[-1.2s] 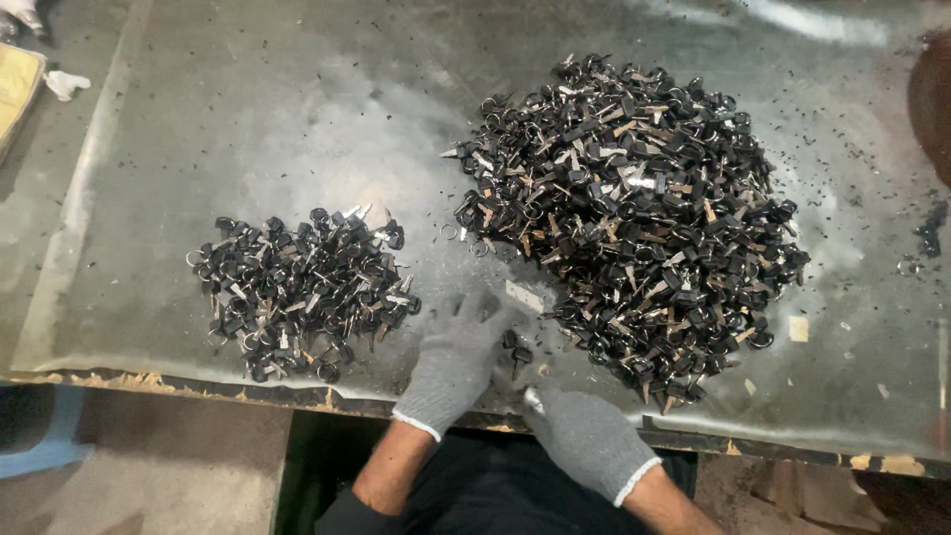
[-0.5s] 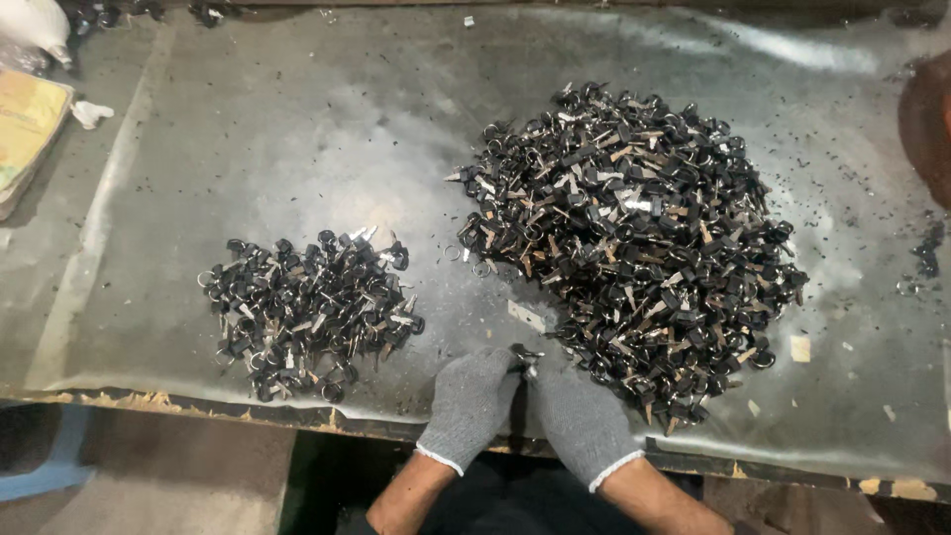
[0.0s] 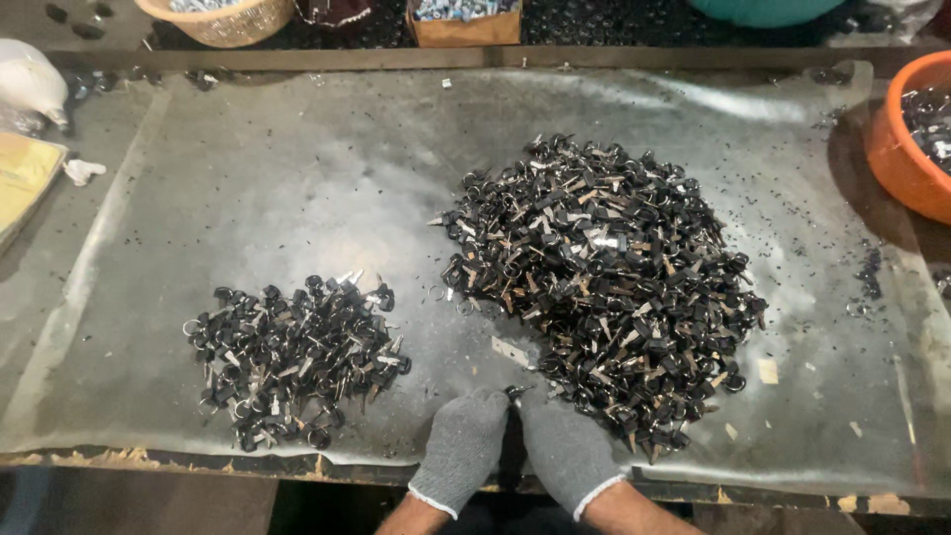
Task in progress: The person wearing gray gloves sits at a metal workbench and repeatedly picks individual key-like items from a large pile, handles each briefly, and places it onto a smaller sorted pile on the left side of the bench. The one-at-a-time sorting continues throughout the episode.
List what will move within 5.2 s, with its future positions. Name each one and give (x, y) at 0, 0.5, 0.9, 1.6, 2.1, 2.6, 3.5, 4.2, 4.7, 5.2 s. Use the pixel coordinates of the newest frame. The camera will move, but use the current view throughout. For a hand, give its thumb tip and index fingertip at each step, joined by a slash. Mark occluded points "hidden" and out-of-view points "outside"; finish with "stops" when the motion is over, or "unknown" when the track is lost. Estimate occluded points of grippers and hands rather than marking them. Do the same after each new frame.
small silver metal tool: (517, 407) (518, 409) (518, 408) (515, 413) (518, 411) (520, 396) hidden hidden (536, 411) (519, 412)
left hand: (496, 415)/(497, 411) (492, 415)/(502, 403) (492, 414)/(502, 398) (492, 418)/(496, 411) (494, 419)/(497, 400) (491, 425)/(491, 405) (499, 421)/(499, 421) (515, 416)/(526, 401) (505, 414)/(510, 386) (501, 417)/(501, 404)
right hand: (535, 416)/(544, 382) (527, 420)/(541, 387) (527, 423)/(534, 387) (518, 431)/(537, 384) (521, 428)/(525, 401) (519, 418)/(526, 385) (533, 429)/(537, 394) (541, 450)/(552, 416) (534, 436)/(545, 398) (528, 423)/(534, 403)

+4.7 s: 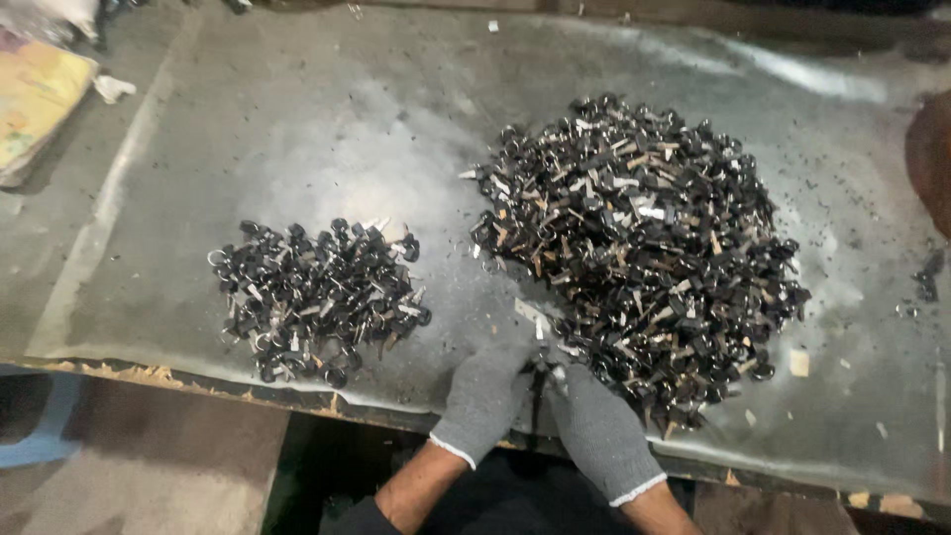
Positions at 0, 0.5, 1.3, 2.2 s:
black-headed keys on a ring: (541, 354) (540, 351) (535, 350) (437, 307)
small silver metal tool: (559, 376) (540, 374) (536, 370) (560, 372)
left hand: (528, 375)/(535, 348) (523, 377)/(524, 365) (513, 373)/(511, 362) (529, 370)/(541, 347)
right hand: (555, 400)/(569, 364) (549, 387)/(557, 367) (536, 383)/(549, 354) (554, 395)/(573, 370)

